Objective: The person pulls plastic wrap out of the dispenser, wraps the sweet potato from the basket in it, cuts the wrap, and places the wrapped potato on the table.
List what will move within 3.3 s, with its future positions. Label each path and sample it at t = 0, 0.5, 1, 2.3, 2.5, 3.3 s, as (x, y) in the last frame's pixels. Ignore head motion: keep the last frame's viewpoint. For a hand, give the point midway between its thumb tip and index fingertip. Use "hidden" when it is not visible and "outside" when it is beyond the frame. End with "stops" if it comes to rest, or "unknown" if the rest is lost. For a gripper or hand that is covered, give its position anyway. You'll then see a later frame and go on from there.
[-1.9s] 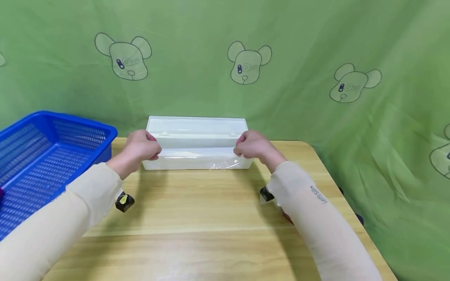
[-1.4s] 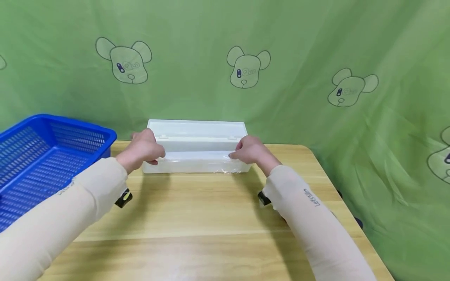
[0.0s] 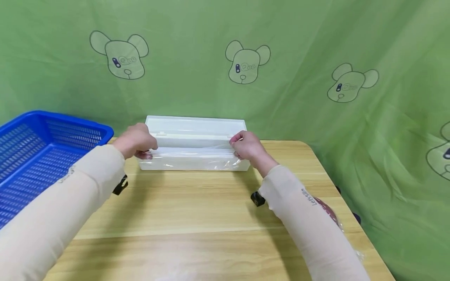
clear plastic wrap sheet: (193, 155) (194, 150) (194, 140) (195, 132) (193, 128) (194, 118)
left hand: (164, 147) (155, 126) (150, 114) (165, 125) (163, 119) (159, 108)
right hand: (242, 143) (247, 131) (252, 119) (246, 127) (246, 121) (250, 111)

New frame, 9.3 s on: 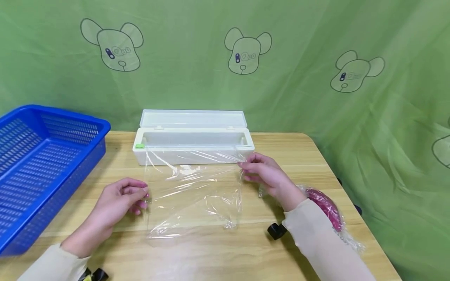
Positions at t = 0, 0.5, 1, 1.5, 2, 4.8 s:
clear plastic wrap sheet: (193, 194) (193, 197) (195, 200) (194, 202) (196, 203) (204, 207)
left hand: (159, 187) (159, 190) (161, 209) (161, 209) (160, 206) (118, 149)
right hand: (252, 164) (250, 182) (256, 200) (249, 213) stops

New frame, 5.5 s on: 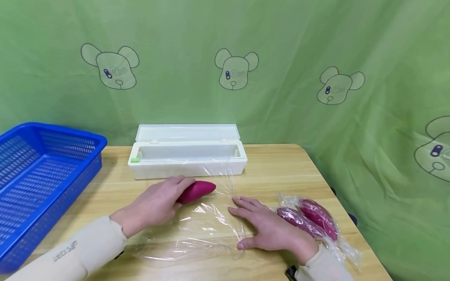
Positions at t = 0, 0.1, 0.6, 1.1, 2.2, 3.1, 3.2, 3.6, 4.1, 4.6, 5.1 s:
clear plastic wrap sheet: (198, 215) (198, 215) (198, 215) (198, 215) (191, 216) (189, 211) (189, 208) (186, 192) stops
purple sweet potato: (195, 191) (194, 197) (197, 207) (192, 199) (192, 199) (191, 207) (190, 207) (190, 198) (191, 198) (191, 199) (191, 202)
left hand: (200, 191) (198, 194) (200, 204) (180, 207) (160, 240) (158, 234) (159, 230) (156, 217) (159, 195) (157, 192) (151, 190)
right hand: (244, 225) (244, 224) (243, 224) (243, 224) (248, 228) (244, 247) (243, 244) (246, 215) (243, 199) (239, 188) (240, 190)

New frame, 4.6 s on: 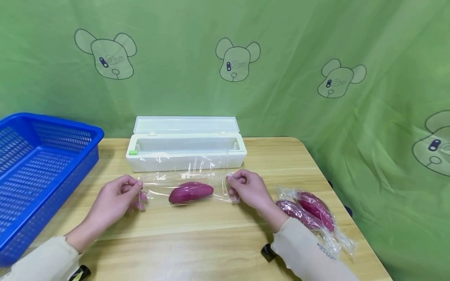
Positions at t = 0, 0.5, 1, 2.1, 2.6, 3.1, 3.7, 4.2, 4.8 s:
clear plastic wrap sheet: (186, 183) (185, 185) (188, 187) (188, 179) (189, 178) (188, 170) stops
purple sweet potato: (191, 193) (190, 195) (191, 195) (189, 185) (191, 184) (190, 171) stops
left hand: (156, 186) (150, 184) (171, 197) (165, 189) (166, 181) (156, 165) (152, 163) (149, 158) (156, 155)
right hand: (239, 182) (239, 184) (229, 199) (237, 189) (238, 182) (237, 161) (238, 160) (238, 165) (236, 165)

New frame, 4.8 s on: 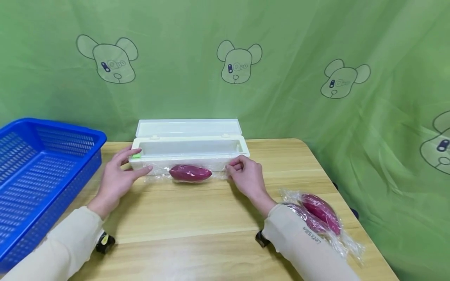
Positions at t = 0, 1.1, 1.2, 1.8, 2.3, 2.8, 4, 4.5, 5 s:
clear plastic wrap sheet: (190, 172) (188, 171) (188, 171) (187, 171) (188, 172) (187, 172) (154, 174) stops
purple sweet potato: (190, 173) (189, 172) (188, 173) (186, 173) (187, 174) (185, 174) (170, 172) stops
small green slide cutter: (136, 156) (136, 156) (136, 156) (136, 156) (136, 156) (136, 156) (136, 157) (150, 156) (196, 155)
right hand: (238, 167) (236, 166) (236, 166) (235, 166) (235, 166) (236, 167) (147, 157) (164, 156) unknown

